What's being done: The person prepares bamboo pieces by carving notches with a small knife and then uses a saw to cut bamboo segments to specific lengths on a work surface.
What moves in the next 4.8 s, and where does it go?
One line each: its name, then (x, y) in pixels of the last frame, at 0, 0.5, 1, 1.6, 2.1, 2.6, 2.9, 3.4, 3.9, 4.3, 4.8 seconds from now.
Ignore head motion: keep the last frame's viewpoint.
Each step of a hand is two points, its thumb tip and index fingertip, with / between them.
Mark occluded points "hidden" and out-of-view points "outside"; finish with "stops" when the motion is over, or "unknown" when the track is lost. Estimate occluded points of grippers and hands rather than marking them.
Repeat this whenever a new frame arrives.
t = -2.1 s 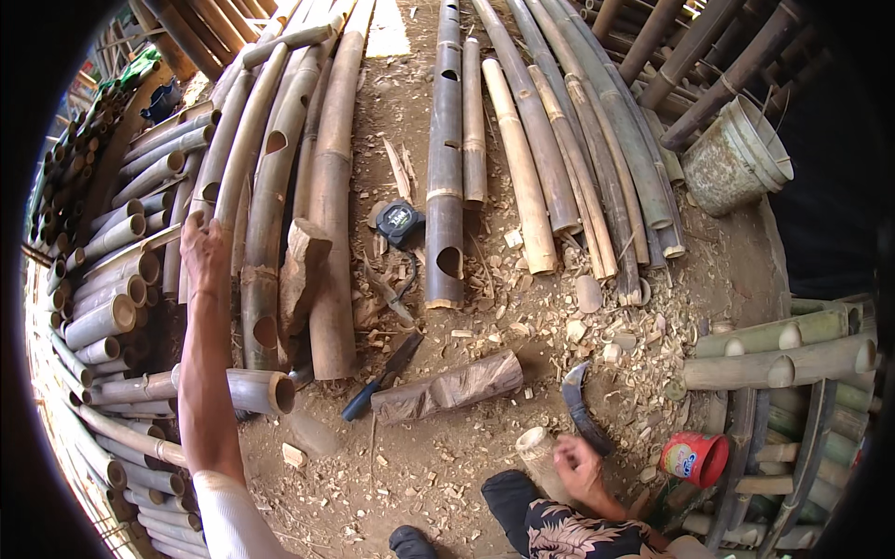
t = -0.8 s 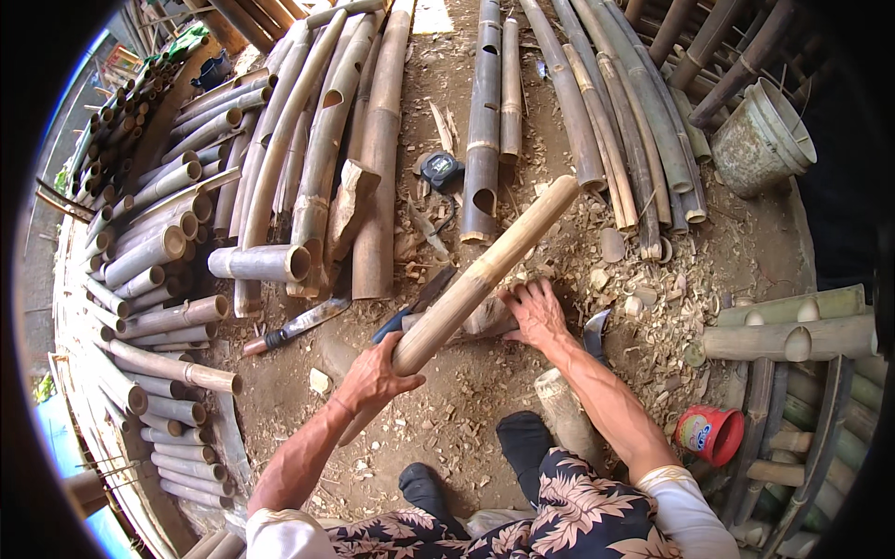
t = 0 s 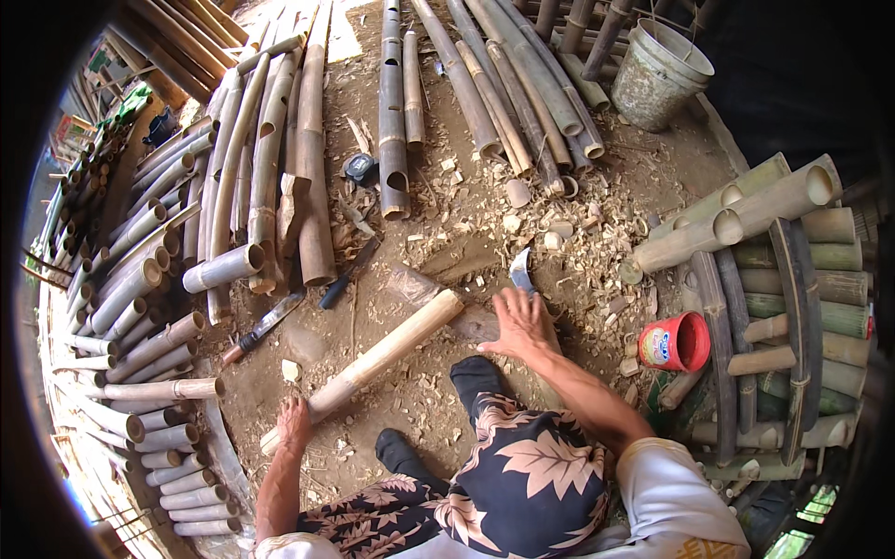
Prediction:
pale yellow bamboo pole: (364, 369) (372, 354) (371, 351) (387, 338) (380, 355) (382, 362) (380, 367) (396, 361) stops
hand saw: hidden hidden hidden (652, 448) (654, 494) (764, 267) (655, 247) (552, 335) (555, 384) (539, 357) (543, 366)
pale wooden club mallet: (569, 336) (601, 321) (620, 331) stops
left hand: (318, 425)/(304, 400) (377, 375)/(371, 344) (376, 373)/(367, 340) (393, 366)/(380, 338) (455, 334)/(440, 301) (485, 321)/(462, 290) (475, 326)/(462, 296) (497, 309)/(470, 294) (484, 301)/(464, 302) (489, 305)/(467, 303) (481, 326)/(464, 302)
right hand: (485, 344)/(506, 294) (585, 357)/(622, 336) (471, 355)/(493, 320) (609, 494)/(632, 491) (637, 519)/(655, 507) (786, 452)/(773, 423) (712, 373)/(693, 369) (601, 416)/(608, 377) (614, 466)/(618, 431) (593, 441)/(599, 408) (605, 459)/(611, 425)

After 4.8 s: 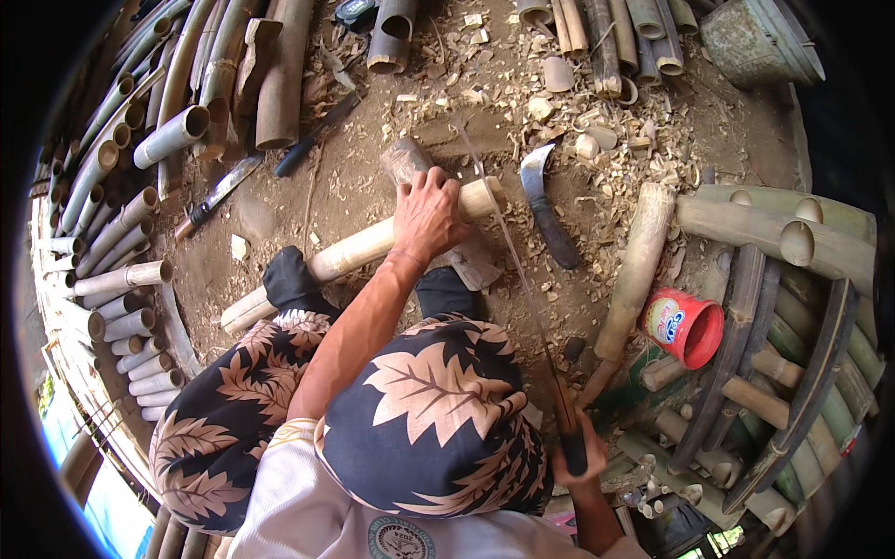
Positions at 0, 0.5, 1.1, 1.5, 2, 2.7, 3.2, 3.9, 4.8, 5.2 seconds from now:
pale yellow bamboo pole: (358, 249) (357, 248) (353, 245) (358, 236) (292, 232) (287, 254) (301, 263) stops
tan-brown bamboo pole: outside outside outside outside outside outside outside (347, 236) (339, 282) (337, 288)
hand saw: (529, 296) (536, 307) (678, 170) (671, 185) (669, 213) (652, 176) (652, 176) (652, 176) (642, 193) (693, 235)
left hand: (465, 225)/(452, 190) (467, 222)/(455, 192) (479, 216)/(435, 169) (309, 258)/(338, 260) (244, 258)/(261, 253) (263, 240)/(286, 244) (297, 203)/(330, 213) (312, 314)/(300, 269) (333, 311)/(321, 276) (410, 265)/(387, 213)
right hand: (562, 442)/(583, 407) (568, 442)/(586, 409) (657, 358)/(697, 322) (631, 305)/(653, 269) (619, 308)/(640, 264) (468, 8)/outside (464, 41)/(458, 37) (468, 277)/(506, 238) (596, 300)/(616, 247) (656, 379)/(690, 345)

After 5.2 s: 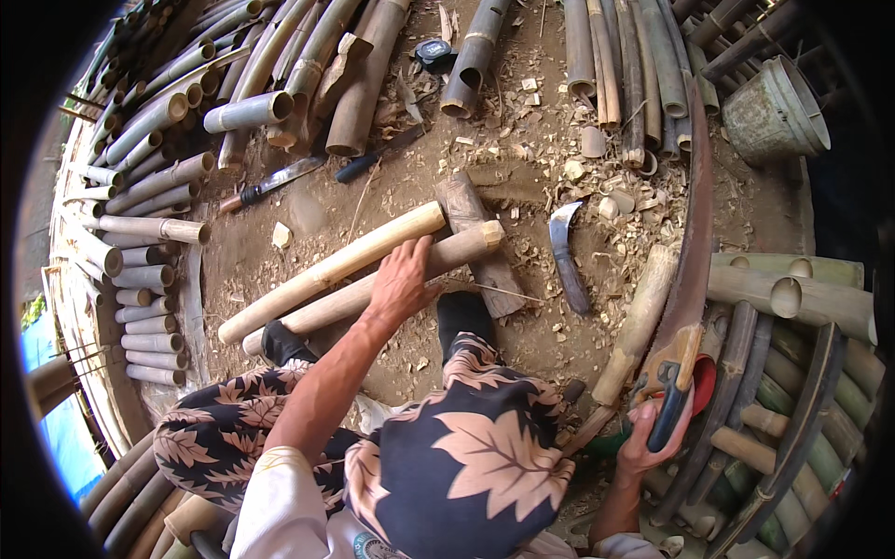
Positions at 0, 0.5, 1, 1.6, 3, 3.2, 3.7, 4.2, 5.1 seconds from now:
tan-brown bamboo pole: (375, 288) (374, 288) (374, 286) (375, 281) (378, 271) (370, 274) (368, 268) (365, 269) (337, 283)
hand saw: (688, 286) (533, 296) (533, 357) (512, 297) (495, 238) (520, 309) (525, 317) (524, 312) (710, 258)
left hand: (438, 287)/(427, 237) (467, 263)/(442, 246) (468, 240)/(436, 251) (467, 235)/(439, 252) (455, 221)/(440, 243) (446, 222)/(433, 244) (444, 217)/(431, 237) (440, 212)/(429, 231) (338, 278)/(364, 292)
right hand: (649, 401)/(681, 375) (567, 416)/(591, 379) (572, 464)/(586, 429) (549, 399)/(563, 366) (537, 352)/(547, 317) (561, 421)/(572, 383) (577, 446)/(584, 411) (574, 430)/(583, 398) (690, 278)/(708, 261)

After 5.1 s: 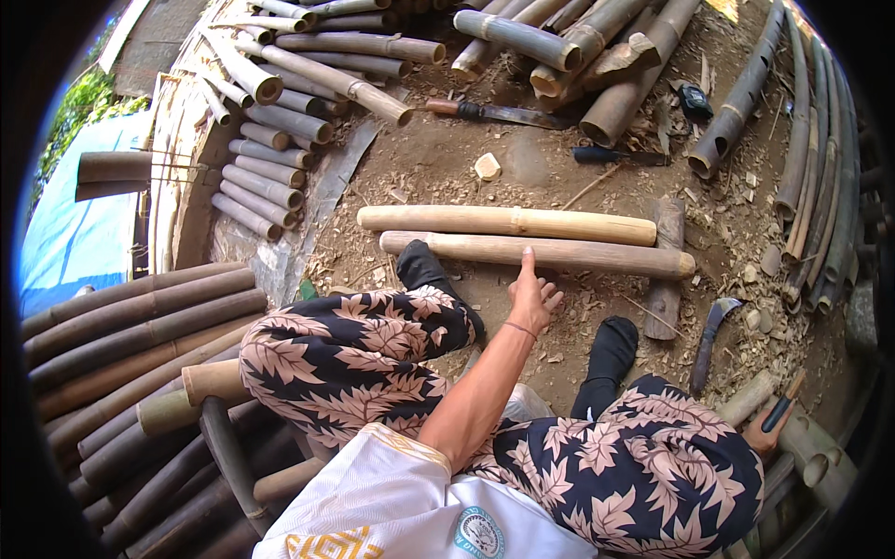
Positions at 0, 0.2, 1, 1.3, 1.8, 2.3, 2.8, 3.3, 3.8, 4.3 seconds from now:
tan-brown bamboo pole: (537, 253) (509, 250) (562, 263) (547, 255) (567, 259) (570, 258) (564, 257) (565, 254) (556, 253) (556, 250)
hand saw: (786, 400) (777, 399) (759, 362) (731, 353) (679, 355) (682, 279) (688, 258) (693, 258) (683, 271) (696, 241)
left hand: (527, 244)/(531, 266) (478, 232)/(477, 245) (550, 276)/(566, 245) (528, 271)/(543, 241) (664, 261)/(652, 243) (662, 266)/(650, 247) (637, 280)/(649, 247) (645, 272)/(647, 244) (639, 271)/(641, 244) (644, 259)/(646, 240)
right hand: (773, 409)/(789, 404) (766, 403)/(785, 397) (713, 451)/(737, 436) (692, 450)/(718, 432) (655, 450)/(687, 427) (659, 393)/(688, 366) (666, 370)/(694, 345) (675, 361)/(702, 333) (667, 378)/(695, 351) (691, 337)/(715, 309)

